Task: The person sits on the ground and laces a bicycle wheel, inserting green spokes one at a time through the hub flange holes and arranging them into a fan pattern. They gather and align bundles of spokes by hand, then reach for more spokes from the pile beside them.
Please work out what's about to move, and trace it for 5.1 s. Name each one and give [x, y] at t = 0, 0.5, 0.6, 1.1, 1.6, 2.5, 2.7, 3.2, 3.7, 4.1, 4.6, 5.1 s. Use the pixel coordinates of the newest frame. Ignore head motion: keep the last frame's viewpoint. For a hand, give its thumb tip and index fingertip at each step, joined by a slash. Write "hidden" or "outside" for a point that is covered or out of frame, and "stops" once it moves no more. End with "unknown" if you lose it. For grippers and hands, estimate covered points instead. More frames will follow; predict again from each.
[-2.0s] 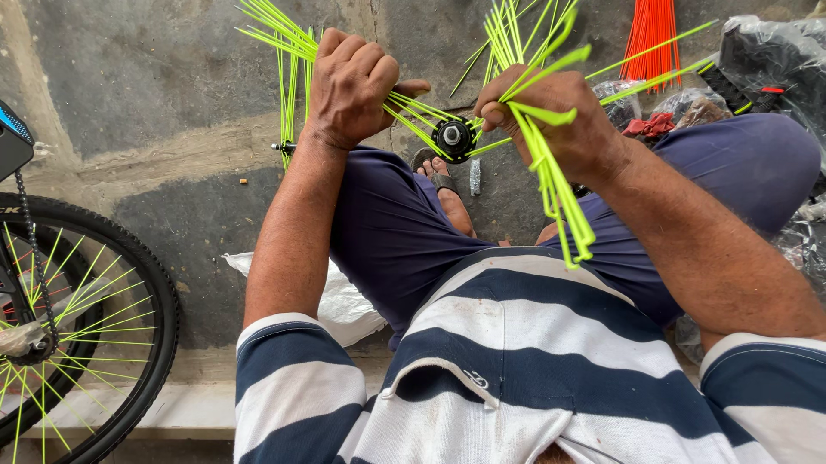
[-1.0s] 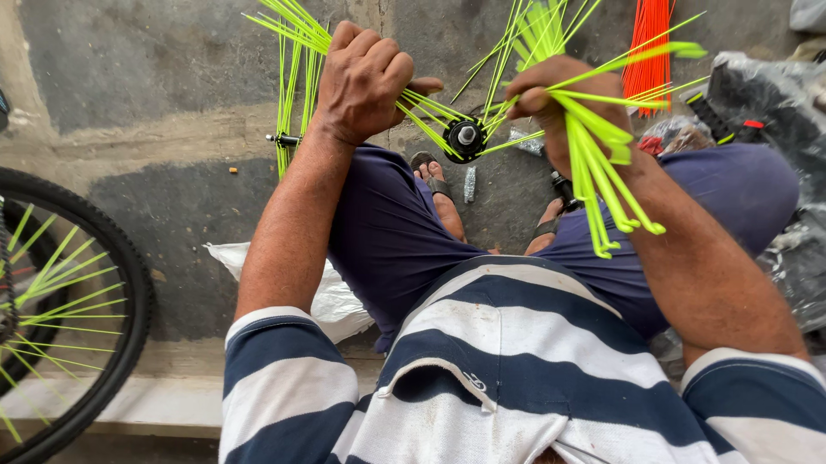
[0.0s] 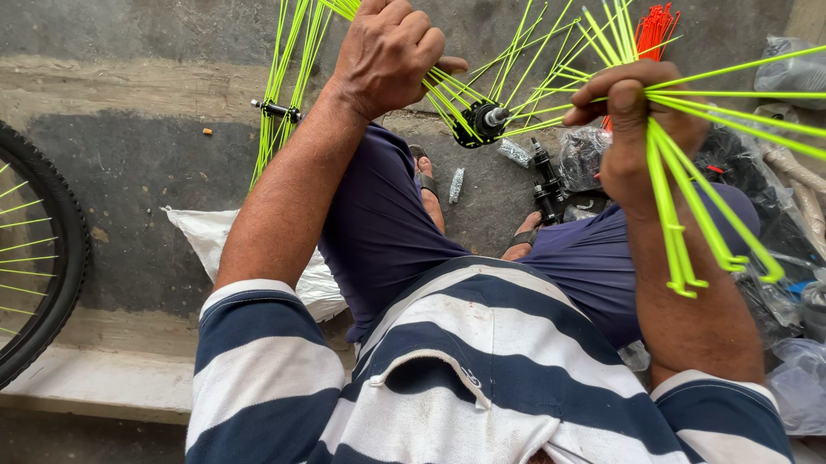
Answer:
black wheel hub with green spokes: [481, 121] [482, 119] [483, 119] [485, 105] [487, 101] [493, 96] [494, 97] [496, 89] [494, 87] [494, 87] [491, 89] [498, 81]
bundle of green spokes: [652, 119] [614, 120] [567, 117] [692, 113] [673, 118] [635, 98] [625, 104] [618, 94] [663, 91] [659, 99] [612, 99] [582, 92]
left hand: [459, 64]/[411, 59] [461, 61]/[413, 57] [461, 61]/[411, 57] [458, 47]/[409, 48] [459, 44]/[409, 46] [461, 37]/[414, 41] [463, 37]/[418, 39] [464, 32]/[421, 32] [464, 32]/[421, 32] [463, 32]/[428, 19] [464, 31]/[429, 17] [464, 23]/[424, 21]
right hand: [626, 94]/[606, 90] [565, 91]/[557, 93] [547, 88]/[542, 85] [664, 89]/[633, 82] [642, 91]/[616, 92] [600, 65]/[581, 82] [591, 78]/[574, 98] [588, 66]/[561, 84] [631, 58]/[600, 70] [630, 68]/[609, 76] [569, 73]/[569, 81] [539, 82]/[543, 75]

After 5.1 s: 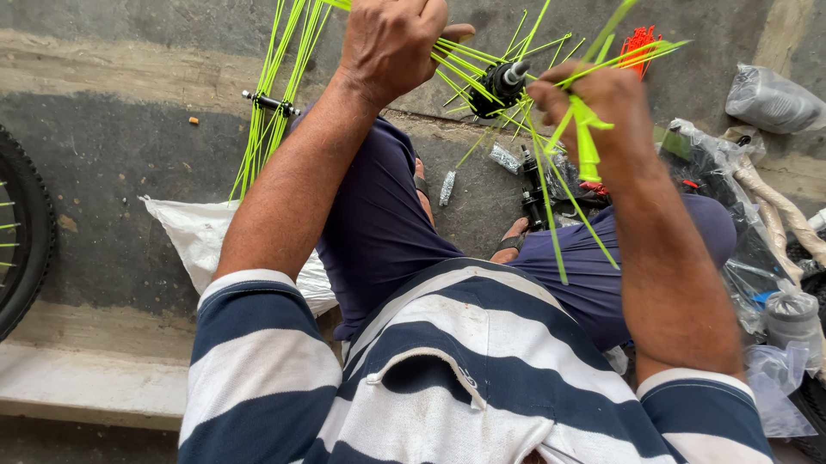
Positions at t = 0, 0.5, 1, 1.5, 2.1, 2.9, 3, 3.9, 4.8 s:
bundle of green spokes: [581, 101] [685, 103] [624, 86] [588, 80] [756, 91] [693, 62] [690, 62] [646, 49] [632, 77]
right hand: [540, 89]/[543, 83] [648, 69]/[668, 38] [587, 54]/[591, 36] [547, 57]/[564, 36] [753, 57]/[692, 72] [652, 60]/[632, 71] [646, 60]/[627, 67] [590, 53]/[589, 63] [587, 77]/[583, 76]

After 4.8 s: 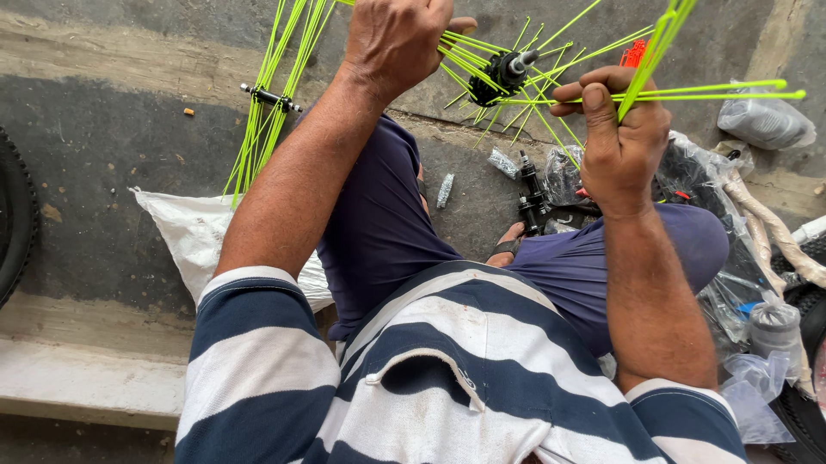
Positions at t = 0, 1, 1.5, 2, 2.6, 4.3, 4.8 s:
bundle of green spokes: [635, 88] [577, 76] [691, 71] [575, 40] [625, 41] [617, 105] [564, 79]
right hand: [591, 85]/[586, 84] [550, 102]/[552, 82] [636, 66]/[638, 44] [542, 59]/[552, 65] [619, 52]/[601, 46] [576, 97]/[562, 98] [513, 107]/[538, 106]

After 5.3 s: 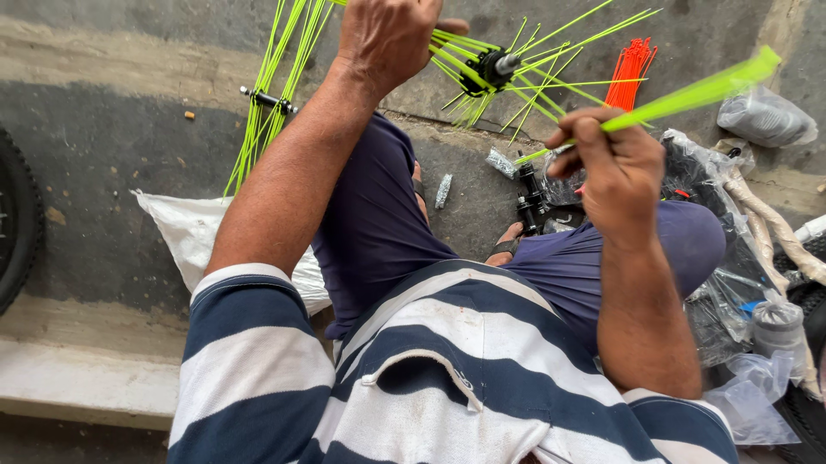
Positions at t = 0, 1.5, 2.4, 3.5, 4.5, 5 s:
black wheel hub with green spokes: [488, 71] [548, 44] [515, 82] [438, 46] [430, 43] [429, 43]
bundle of green spokes: [645, 113] [542, 142] [716, 46] [735, 113] [623, 89] [651, 78]
left hand: [466, 21]/[426, 1] outside [516, 131]/[536, 84] outside/[439, 2] outside outside/[436, 7]
right hand: [585, 126]/[569, 126] [558, 146]/[480, 116] [654, 89]/[657, 95] [685, 94]/[671, 88] [592, 68]/[575, 61] [617, 47]/[594, 42]

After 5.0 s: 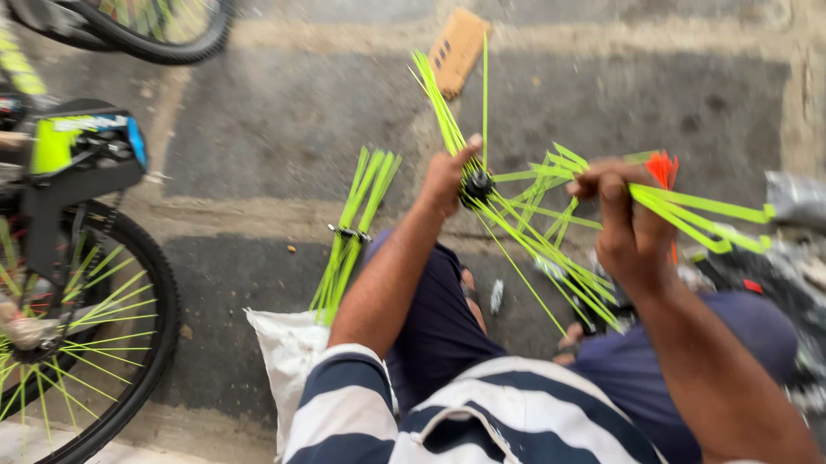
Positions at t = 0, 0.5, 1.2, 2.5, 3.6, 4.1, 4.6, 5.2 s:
black wheel hub with green spokes: [475, 184] [482, 190] [483, 192] [489, 192] [491, 197] [464, 195] [449, 201] [442, 190]
bundle of green spokes: [645, 197] [605, 175] [568, 145] [627, 145] [571, 153] hidden hidden hidden
small bunch of loose green spokes: [545, 196] [545, 196] [545, 196] [545, 196] [545, 196] [545, 196] [545, 196] [550, 85]
left hand: [477, 140]/[478, 160] [483, 146]/[483, 157] [490, 150]/[486, 165] [493, 145]/[494, 168] [494, 146]/[498, 170] [461, 144]/[467, 161] [440, 149]/[447, 165] [426, 147]/[429, 163]
right hand: [610, 180]/[593, 178] [562, 165]/[546, 170] [522, 154]/[522, 160] [598, 145]/[581, 164] [541, 156]/[533, 169] [630, 132]/[628, 137] [563, 213]/[597, 228] [538, 212]/[538, 193]

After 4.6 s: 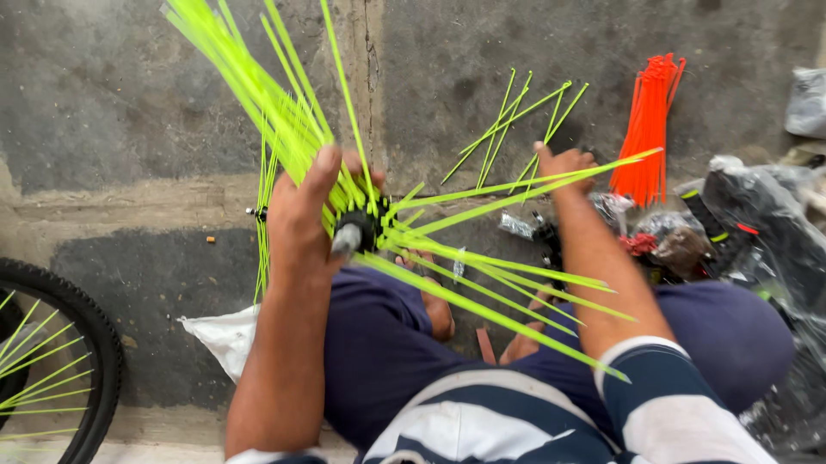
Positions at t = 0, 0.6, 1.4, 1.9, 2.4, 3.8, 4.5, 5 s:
black wheel hub with green spokes: [357, 229] [344, 215] [349, 214] [360, 198] [433, 192] [471, 209] stops
small bunch of loose green spokes: [519, 129] [489, 96] [507, 126] [594, 72] outside [663, 438] [531, 412] [640, 434]
left hand: [326, 154]/[348, 166] [305, 150]/[322, 163] [307, 146]/[328, 161] [313, 129]/[338, 141] [405, 135]/[417, 136] [442, 170]/[448, 176] stops
right hand: [531, 139]/[573, 151] [502, 137]/[500, 110] [503, 133]/[510, 117] [587, 62]/[582, 62] outside [708, 400]/[675, 342] [528, 300]/[529, 267] [632, 342]/[662, 288]

